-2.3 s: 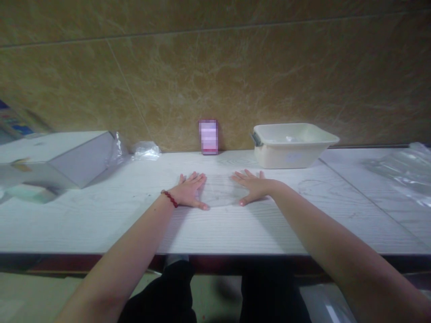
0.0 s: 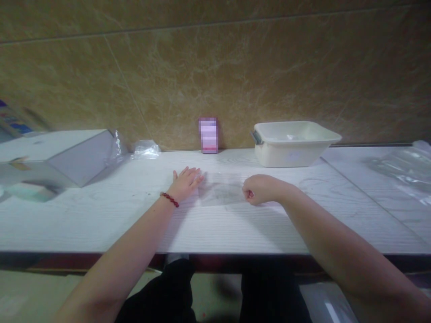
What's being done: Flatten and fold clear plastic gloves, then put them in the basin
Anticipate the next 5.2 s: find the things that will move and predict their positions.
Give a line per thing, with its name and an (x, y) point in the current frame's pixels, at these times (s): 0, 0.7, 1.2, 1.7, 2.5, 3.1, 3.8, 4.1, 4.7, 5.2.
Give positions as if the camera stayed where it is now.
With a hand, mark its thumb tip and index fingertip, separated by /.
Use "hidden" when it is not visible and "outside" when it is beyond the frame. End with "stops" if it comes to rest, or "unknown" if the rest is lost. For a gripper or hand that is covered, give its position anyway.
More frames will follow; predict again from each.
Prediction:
clear plastic glove: (223, 189) (228, 189) (228, 190) (226, 186) (221, 184) (221, 175) (220, 187) (220, 188) (220, 187) (221, 184)
left hand: (201, 178)/(201, 171) (224, 198)/(225, 185) (227, 204)/(229, 197) (230, 207)/(231, 192) (221, 194)/(226, 188) (210, 175)/(223, 173) (212, 185)/(218, 172) (211, 184)/(216, 172) (211, 182)/(215, 171) (212, 182)/(216, 176)
right hand: (253, 198)/(250, 201) (251, 198)/(248, 200) (253, 198)/(251, 201) (249, 197)/(247, 199) (234, 184)/(231, 180) (247, 156)/(234, 163) (230, 179)/(227, 180) (230, 179)/(227, 178) (231, 179)/(228, 175) (232, 178)/(231, 175)

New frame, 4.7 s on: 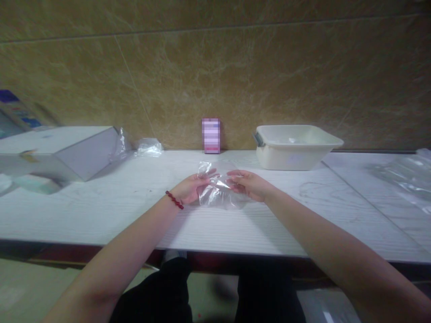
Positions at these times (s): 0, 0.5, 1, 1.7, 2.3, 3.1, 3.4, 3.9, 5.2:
clear plastic glove: (220, 187) (221, 184) (223, 184) (222, 182) (222, 182) (222, 176) (223, 177) stops
left hand: (211, 181)/(216, 171) (212, 182)/(217, 175) (211, 189)/(214, 174) (208, 173)/(212, 163) (211, 176)/(214, 170) (211, 178)/(210, 166) (213, 180)/(211, 167) (214, 184)/(213, 167) (208, 179)/(208, 165)
right hand: (232, 179)/(229, 175) (232, 178)/(231, 176) (235, 176)/(238, 176) (242, 179)/(240, 178) (237, 175)/(235, 167) (228, 184)/(229, 173) (233, 181)/(234, 168) (235, 180)/(234, 169) (234, 183)/(235, 182)

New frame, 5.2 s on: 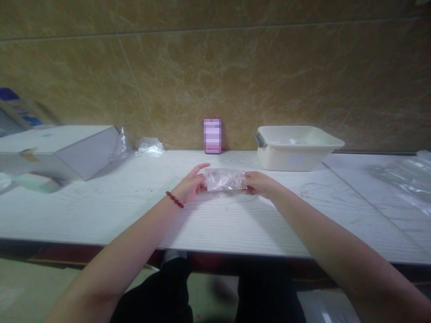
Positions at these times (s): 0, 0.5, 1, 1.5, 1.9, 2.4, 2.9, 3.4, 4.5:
clear plastic glove: (225, 180) (225, 182) (223, 181) (226, 183) (225, 185) (224, 184) (227, 194) (227, 195) (223, 184)
left hand: (209, 179)/(210, 165) (209, 174)/(209, 172) (208, 173)/(210, 171) (214, 184)/(216, 179) (212, 188)/(214, 181) (213, 187)/(213, 180) (217, 195)/(220, 186) (216, 194)/(221, 184) (213, 182)/(212, 171)
right hand: (236, 183)/(237, 182) (235, 183)/(238, 183) (235, 181)/(237, 176) (239, 184)/(238, 176) (241, 184)/(240, 177) (248, 184)/(238, 179) (243, 178)/(238, 176) (240, 186)/(242, 190) (233, 187)/(238, 188)

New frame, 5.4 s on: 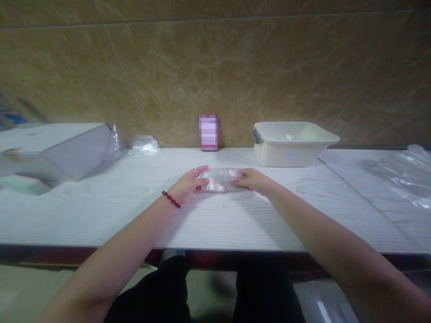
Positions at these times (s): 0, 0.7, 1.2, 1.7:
clear plastic glove: (222, 180) (226, 188) stops
left hand: (210, 181)/(209, 167) (218, 200)/(223, 184) (218, 197)/(224, 190) (217, 197)/(225, 194)
right hand: (231, 183)/(233, 182) (235, 190)/(237, 188) (241, 187)/(236, 187) (246, 195)/(240, 197)

